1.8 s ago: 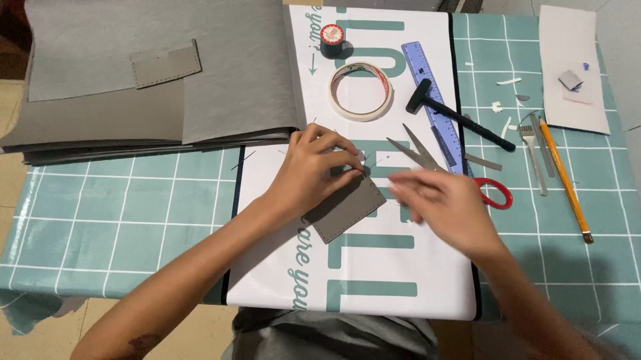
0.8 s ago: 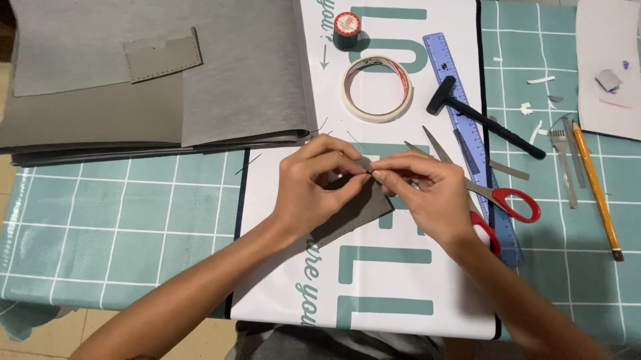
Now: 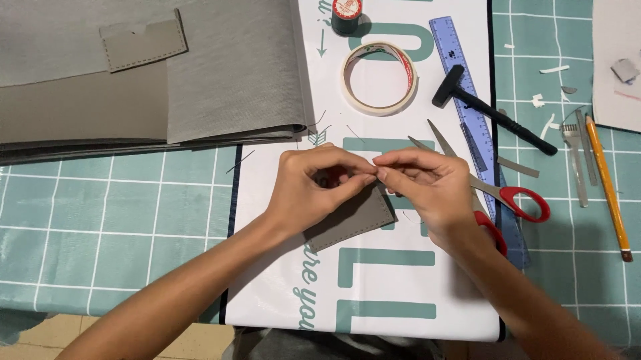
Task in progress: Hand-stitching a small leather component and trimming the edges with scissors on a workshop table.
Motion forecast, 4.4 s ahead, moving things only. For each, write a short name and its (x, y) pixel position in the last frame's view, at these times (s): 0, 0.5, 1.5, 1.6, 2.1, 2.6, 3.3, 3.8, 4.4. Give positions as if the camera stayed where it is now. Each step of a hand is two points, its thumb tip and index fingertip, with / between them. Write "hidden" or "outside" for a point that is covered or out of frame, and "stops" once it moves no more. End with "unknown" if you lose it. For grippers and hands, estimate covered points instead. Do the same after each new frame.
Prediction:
small grey stitched leather piece: (348, 215) (343, 216) (335, 216) (335, 216) (333, 214) (348, 222) (365, 230) (396, 220) (388, 213)
left hand: (370, 176)/(375, 171) (366, 182)/(349, 164) (368, 189)/(352, 163) (366, 187)/(350, 163) (358, 183)/(344, 169) (357, 181)/(353, 162) (356, 187)/(364, 179) (354, 185)/(362, 174) (340, 178)/(328, 179)
right hand: (379, 174)/(377, 161) (375, 183)/(367, 171) (379, 180)/(370, 183) (377, 182)/(369, 184) (377, 175)/(369, 177) (373, 177)/(369, 176) (372, 173)/(371, 181) (374, 174)/(368, 181) (379, 178)/(378, 183)

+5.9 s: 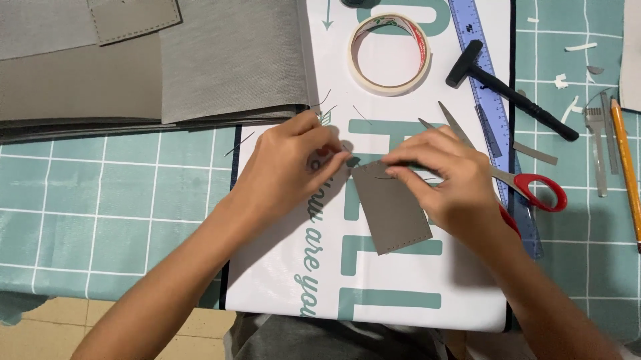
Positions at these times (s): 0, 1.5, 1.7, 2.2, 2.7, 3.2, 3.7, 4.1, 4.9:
left hand: (342, 154)/(341, 150) (360, 163)/(360, 160) (361, 167)/(362, 162) (367, 170)/(361, 167) (359, 163)/(365, 156) (361, 164)/(369, 158) (361, 166)/(361, 158) (359, 164)/(355, 155) (357, 161)/(370, 155)
right hand: (394, 164)/(385, 160) (376, 168)/(366, 169) (376, 169)/(367, 169) (379, 166)/(375, 160) (375, 165)/(375, 150) (371, 162)/(373, 147) (375, 157)/(371, 150) (367, 164)/(371, 141) (367, 170)/(368, 146)

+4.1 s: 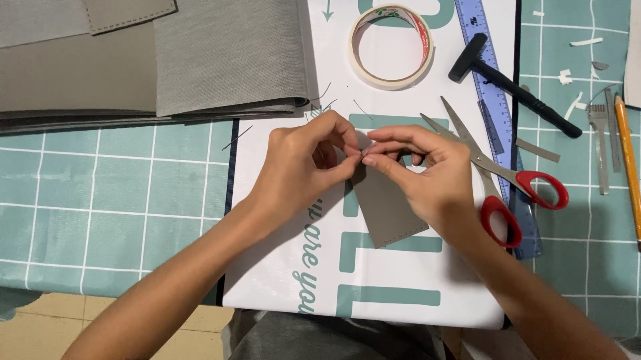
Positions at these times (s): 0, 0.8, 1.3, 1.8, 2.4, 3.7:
left hand: (358, 159)/(354, 150) (356, 157)/(369, 150) (360, 160)/(362, 156) (356, 152)/(366, 151) (352, 153)/(350, 161) (353, 149)/(351, 151)
right hand: (365, 159)/(370, 136) (366, 166)/(367, 141) (369, 162)/(368, 152) stops

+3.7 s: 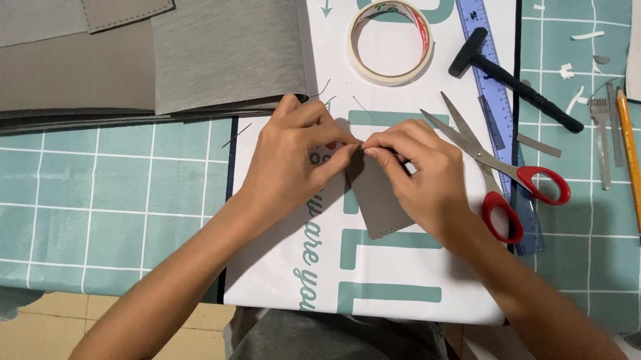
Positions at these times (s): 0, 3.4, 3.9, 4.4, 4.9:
small grey stitched leather piece: (386, 190) hidden (473, 247) (375, 176) (380, 193)
red-handled scissors: (482, 155) (482, 155) (482, 155) (480, 160) (488, 195)

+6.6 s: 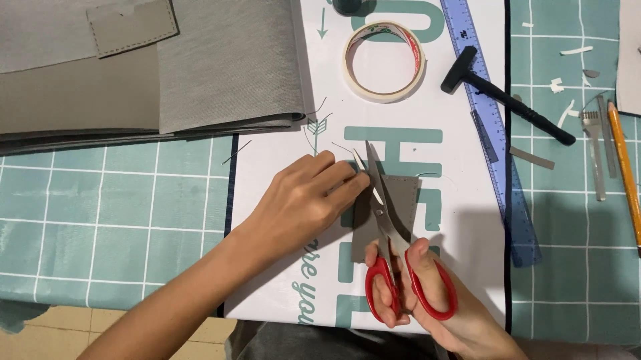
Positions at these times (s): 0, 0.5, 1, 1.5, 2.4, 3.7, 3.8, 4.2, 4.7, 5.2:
red-handled scissors: (382, 214) (379, 214) (380, 212) (378, 214) (376, 215) (425, 248) (423, 252) (401, 242) (392, 223) (391, 220)
left hand: (352, 176)/(358, 181) (353, 177)/(354, 180) (352, 176)/(353, 181) (352, 178)/(353, 183) (351, 177)/(351, 182) (370, 194)/(354, 196) (351, 182)/(345, 206) (359, 192)/(353, 201) (337, 190)/(353, 200) (338, 193)/(358, 198)
right hand: (426, 238)/(367, 277) (422, 236)/(361, 267) (420, 235)/(365, 266) (421, 237)/(361, 268) (411, 239)/(361, 271) (483, 281)/(408, 306) (484, 286)/(407, 306) (450, 268)/(388, 299) (436, 247)/(384, 279) (425, 246)/(382, 280)

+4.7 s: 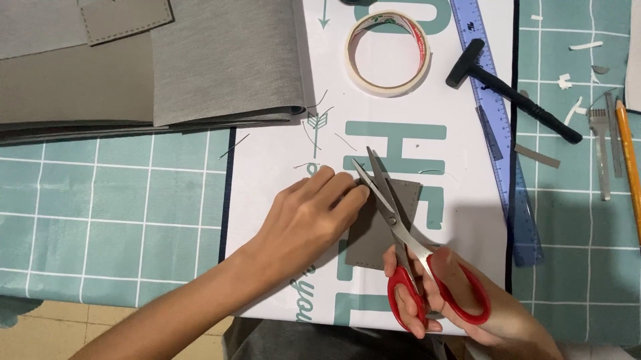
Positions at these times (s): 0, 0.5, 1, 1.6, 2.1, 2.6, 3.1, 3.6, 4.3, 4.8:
small grey stitched leather piece: (383, 223) (385, 223) (387, 223) (385, 224) (384, 224) (383, 222) (384, 225) (409, 212) (392, 185) (413, 198)
red-handled scissors: (394, 222) (392, 219) (392, 216) (391, 216) (392, 216) (508, 187) (499, 161) stops
left hand: (337, 186)/(353, 198) (338, 189)/(358, 196) (342, 190)/(362, 194) (338, 189)/(359, 195) (340, 188)/(360, 196) (283, 138)/(266, 168) (379, 209)/(372, 170) (404, 193)/(400, 155) (371, 142)/(380, 153) (370, 182)/(376, 172)
right hand: (438, 248)/(383, 278) (427, 247)/(381, 279) (429, 246)/(387, 278) (426, 242)/(386, 277) (423, 240)/(388, 276) (481, 225)/(500, 199) (513, 223)/(543, 176) (413, 208)/(406, 193) (422, 184)/(409, 153) (424, 169)/(418, 163)

